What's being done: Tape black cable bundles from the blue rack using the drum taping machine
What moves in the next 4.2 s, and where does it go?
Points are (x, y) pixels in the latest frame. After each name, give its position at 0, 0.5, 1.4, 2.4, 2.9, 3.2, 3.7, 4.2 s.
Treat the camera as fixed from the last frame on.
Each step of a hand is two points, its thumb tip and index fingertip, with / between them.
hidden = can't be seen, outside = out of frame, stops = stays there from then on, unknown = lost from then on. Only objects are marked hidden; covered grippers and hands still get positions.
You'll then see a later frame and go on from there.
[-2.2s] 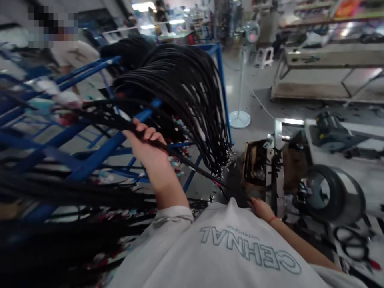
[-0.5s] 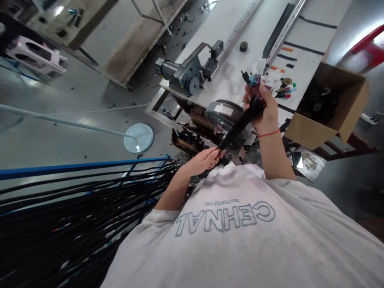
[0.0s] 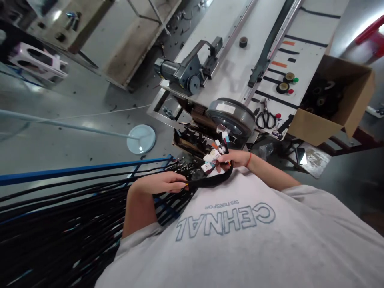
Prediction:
black cable bundle with coloured connectors: (209, 181) (214, 143) (218, 132) (215, 152) (220, 152) (220, 156) (217, 157) (217, 156)
left hand: (188, 187)/(182, 192) (206, 151)/(206, 157) (214, 133)/(216, 137) (206, 162)/(213, 168) (216, 166)/(219, 172) (213, 171)/(219, 175) (207, 171)/(213, 177) (211, 169)/(214, 175)

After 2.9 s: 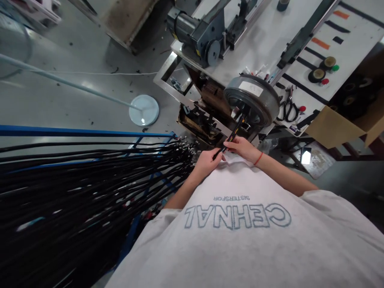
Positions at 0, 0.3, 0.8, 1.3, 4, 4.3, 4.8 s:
black cable bundle with coloured connectors: (229, 140) (230, 144) (226, 145) (227, 144) (242, 89) (221, 130) (217, 137)
left hand: (224, 154)/(224, 160) (221, 159)/(225, 163) (215, 157)/(218, 164) (220, 156)/(221, 162) (232, 123)/(226, 115) (224, 134)/(222, 138) (215, 150)/(213, 154)
right hand: (223, 146)/(224, 146) (231, 137)/(231, 139) (229, 142)/(228, 138) (231, 138)/(231, 136) (310, 77)/(313, 69) (311, 85)/(317, 77) (311, 83)/(319, 76)

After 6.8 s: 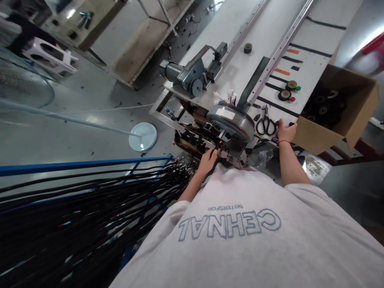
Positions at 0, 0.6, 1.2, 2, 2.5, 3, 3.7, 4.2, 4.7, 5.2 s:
left hand: (216, 151)/(216, 157) (216, 148)/(218, 155) (214, 150)/(218, 157) (219, 148)/(222, 154) (212, 165)/(210, 172) (211, 160)/(212, 168) (221, 157)/(218, 160) (208, 170)/(207, 175) (218, 156)/(220, 158) (217, 156)/(220, 159)

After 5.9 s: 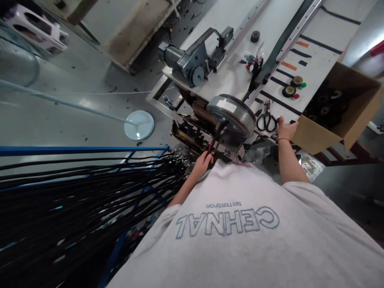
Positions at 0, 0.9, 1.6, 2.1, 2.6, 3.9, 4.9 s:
black cable bundle with coloured connectors: (216, 138) (219, 141) (211, 148) (215, 137) (214, 141) (224, 130) (245, 88)
black-handled scissors: (266, 119) (266, 119) (266, 119) (266, 119) (266, 119) (266, 119) (251, 159)
left hand: (212, 154)/(214, 155) (218, 159)/(215, 159) (208, 159)/(206, 163) (214, 148)/(212, 152) (209, 162)/(207, 164) (227, 134)/(223, 136) (209, 121)/(202, 115)
right hand: (281, 117)/(295, 120) (280, 117)/(295, 120) (280, 118)/(295, 122) (279, 118)/(293, 122) (279, 119)/(293, 123) (242, 102)/(240, 115) (240, 146)/(242, 165)

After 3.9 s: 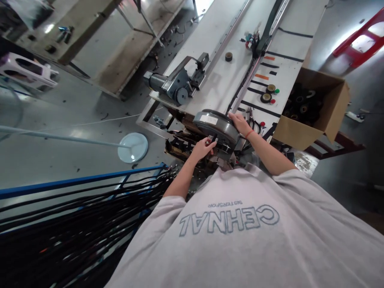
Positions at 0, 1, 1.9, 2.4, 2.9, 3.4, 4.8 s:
black cable bundle with coloured connectors: (214, 139) (227, 99) (233, 101) (232, 102) (231, 106) hidden (206, 138)
black-handled scissors: (253, 124) (240, 164) (251, 136) (251, 128) stops
left hand: (218, 142)/(214, 145) (198, 133)/(191, 129) (208, 140)/(215, 144) (215, 135)/(216, 144) (213, 146)/(212, 143) unknown
right hand: (226, 112)/(226, 123) (229, 152)/(234, 171) (244, 135)/(248, 143) (261, 109)/(263, 106) (268, 100)/(274, 92) (268, 100)/(274, 92) (210, 141)/(210, 140)

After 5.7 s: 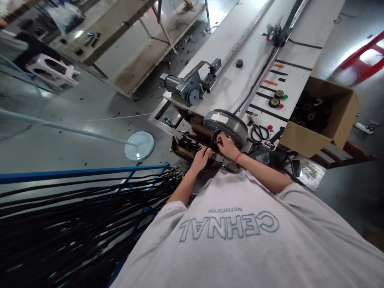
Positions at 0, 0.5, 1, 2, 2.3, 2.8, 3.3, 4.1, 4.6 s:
black cable bundle with coloured connectors: (212, 142) (243, 107) (214, 151) (216, 148) (214, 149) (210, 153) (212, 150) (212, 155) (214, 151)
left hand: (210, 149)/(211, 154) (213, 159)/(213, 159) (207, 171)/(205, 178) (216, 152)/(215, 157) (212, 158)/(212, 161) (204, 171)/(202, 177) (211, 158)/(210, 164) (209, 169)/(208, 173) (210, 161)/(211, 164)
right hand: (218, 145)/(215, 142) (209, 146)/(205, 138) (269, 126)/(285, 127) stops

